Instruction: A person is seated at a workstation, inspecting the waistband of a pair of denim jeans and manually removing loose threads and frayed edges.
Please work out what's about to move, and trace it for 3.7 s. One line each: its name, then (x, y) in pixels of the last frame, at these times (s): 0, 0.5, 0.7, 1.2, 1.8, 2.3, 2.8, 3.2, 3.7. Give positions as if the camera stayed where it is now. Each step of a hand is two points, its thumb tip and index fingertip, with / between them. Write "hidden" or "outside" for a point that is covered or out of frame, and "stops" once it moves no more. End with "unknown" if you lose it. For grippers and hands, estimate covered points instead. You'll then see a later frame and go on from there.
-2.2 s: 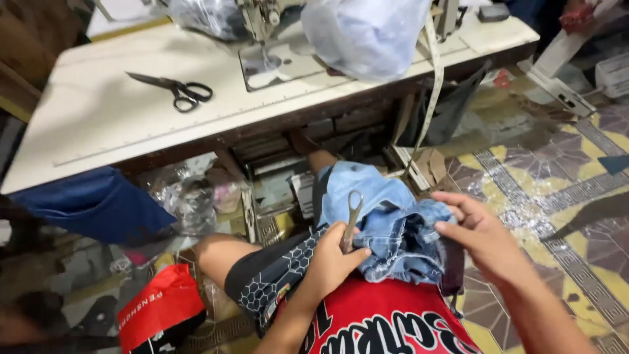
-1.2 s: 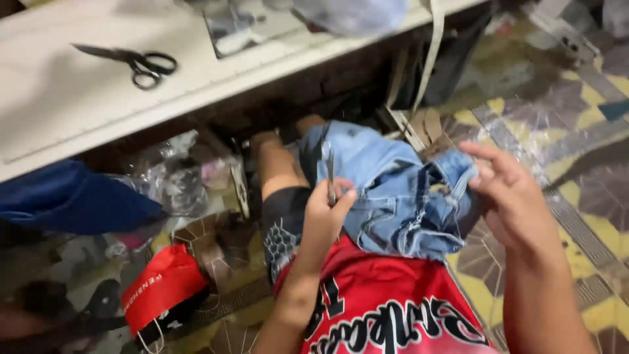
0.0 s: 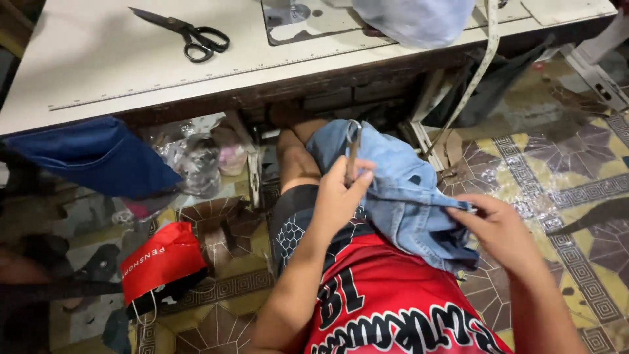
light blue denim jeans: (398, 187) (406, 186) (409, 186) (411, 186) (401, 190) (402, 189) (400, 193) stops
small silver scissors: (352, 159) (376, 164) (389, 174) (389, 177) (348, 178) (345, 176) stops
left hand: (368, 174)/(365, 177) (392, 182)/(390, 167) (394, 188)/(394, 182) (389, 192)/(374, 189) (354, 187)/(343, 194) stops
right hand: (453, 215)/(444, 207) (469, 208)/(472, 198) (501, 190)/(508, 183) (508, 192)/(513, 177) (470, 214)/(457, 223) (454, 212)/(450, 212) (443, 226)/(438, 225) (452, 239)/(447, 227) (468, 210)/(451, 207)

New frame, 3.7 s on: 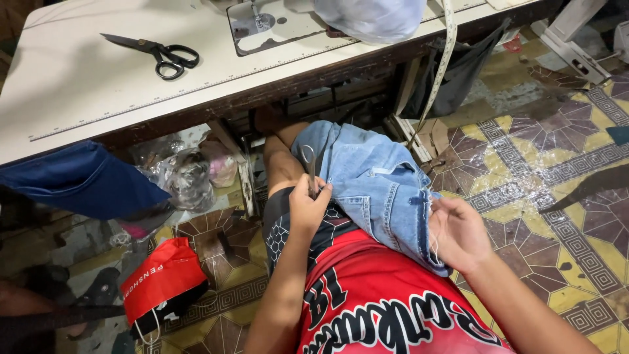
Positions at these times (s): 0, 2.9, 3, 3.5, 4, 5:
small silver scissors: (312, 177) hidden (291, 239) (231, 85) (217, 63) (217, 63)
left hand: (328, 187)/(318, 193) (282, 274)/(302, 287) (304, 242)/(324, 254) (231, 87)/(228, 102) (375, 138)/(386, 131) (388, 253)/(401, 241)
right hand: (436, 195)/(421, 194) (374, 234)/(382, 235) (379, 230)/(371, 221) (376, 228)/(395, 236) (386, 235)/(386, 239) (418, 210)/(410, 214)

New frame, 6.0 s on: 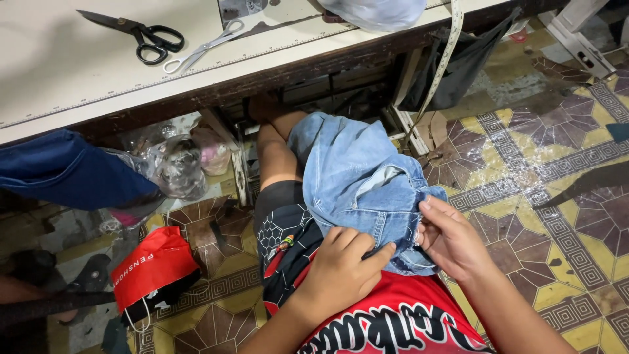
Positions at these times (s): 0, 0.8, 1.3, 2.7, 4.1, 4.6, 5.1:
left hand: (376, 261)/(392, 248) (375, 260)/(391, 248) (367, 261)/(389, 234) (395, 266)/(397, 235) (392, 261)/(400, 242) (386, 260)/(398, 241) (372, 243)/(384, 227)
right hand: (417, 206)/(411, 208) (420, 208)/(411, 206) (410, 229)/(406, 215) (409, 232)/(409, 215) (413, 228)/(408, 222) (417, 228)/(415, 224) (412, 231)/(417, 233)

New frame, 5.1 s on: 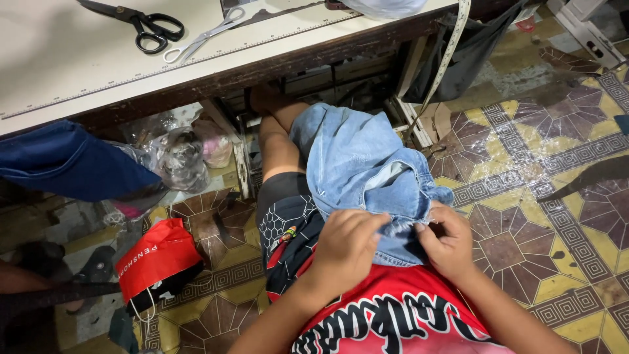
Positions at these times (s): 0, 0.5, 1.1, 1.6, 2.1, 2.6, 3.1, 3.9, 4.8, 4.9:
left hand: (375, 234)/(387, 217) (399, 210)/(397, 198) (403, 254)/(405, 240) (400, 250)/(402, 228) (396, 242)/(400, 226) (395, 243)/(399, 225) (394, 243)/(397, 225) (393, 244)/(397, 226) (392, 233)/(389, 225) (392, 235)/(388, 232)
right hand: (416, 222)/(421, 224) (415, 223)/(424, 227) (412, 220)/(405, 217) (395, 212)/(388, 201) (393, 208)/(386, 195) (392, 208)/(385, 196) (391, 207)/(385, 193) (394, 206)/(386, 194) (398, 213)/(403, 202) (403, 210)/(408, 208)

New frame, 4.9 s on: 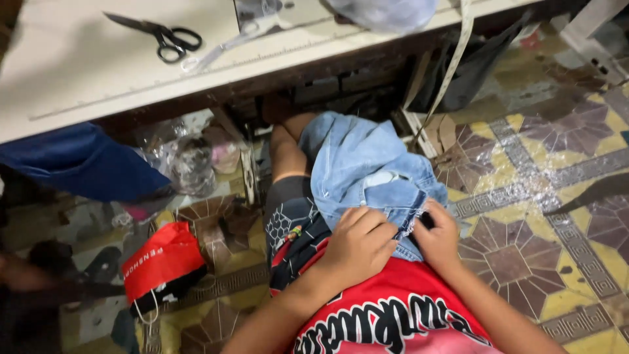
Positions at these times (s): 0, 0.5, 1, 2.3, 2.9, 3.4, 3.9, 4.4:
light blue denim jeans: (370, 175) (376, 173) (380, 173) (384, 175) (381, 179) (371, 190) stops
left hand: (397, 237)/(393, 235) (409, 241)/(407, 237) (408, 196)/(412, 193) (407, 206)/(408, 199) (392, 210)/(394, 185) (364, 234)/(359, 215) (357, 237)/(357, 238) (355, 238)/(358, 238)
right hand: (408, 215)/(413, 213) (427, 228)/(439, 219) (428, 227)/(435, 221) (421, 208)/(416, 211) (403, 198)/(403, 196) (385, 224)/(389, 227) (384, 226)/(386, 227) (377, 232)/(383, 228)

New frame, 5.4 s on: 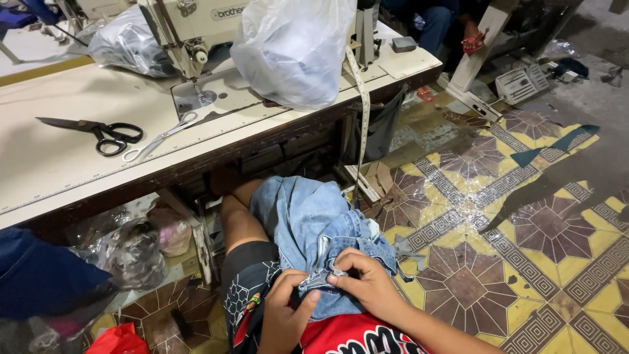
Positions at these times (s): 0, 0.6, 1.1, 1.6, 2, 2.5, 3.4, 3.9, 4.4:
light blue denim jeans: (316, 242) (317, 241) (310, 240) (309, 234) (309, 234) (304, 236) (308, 237) (304, 240) (304, 240)
left hand: (316, 290)/(312, 284) (320, 291)/(313, 281) (307, 251)/(313, 258) (305, 246)/(313, 259) (306, 244)/(316, 257) (322, 261)/(320, 262) (328, 261)/(327, 262) (328, 265)/(327, 265) (325, 266)/(321, 263)
right hand: (330, 279)/(336, 277) (329, 278)/(336, 278) (343, 261)/(347, 263) (350, 257)/(348, 261) (356, 254)/(351, 258) (342, 264)/(340, 257) (341, 269)/(344, 264) (340, 267)/(344, 264) (345, 266)/(346, 259)

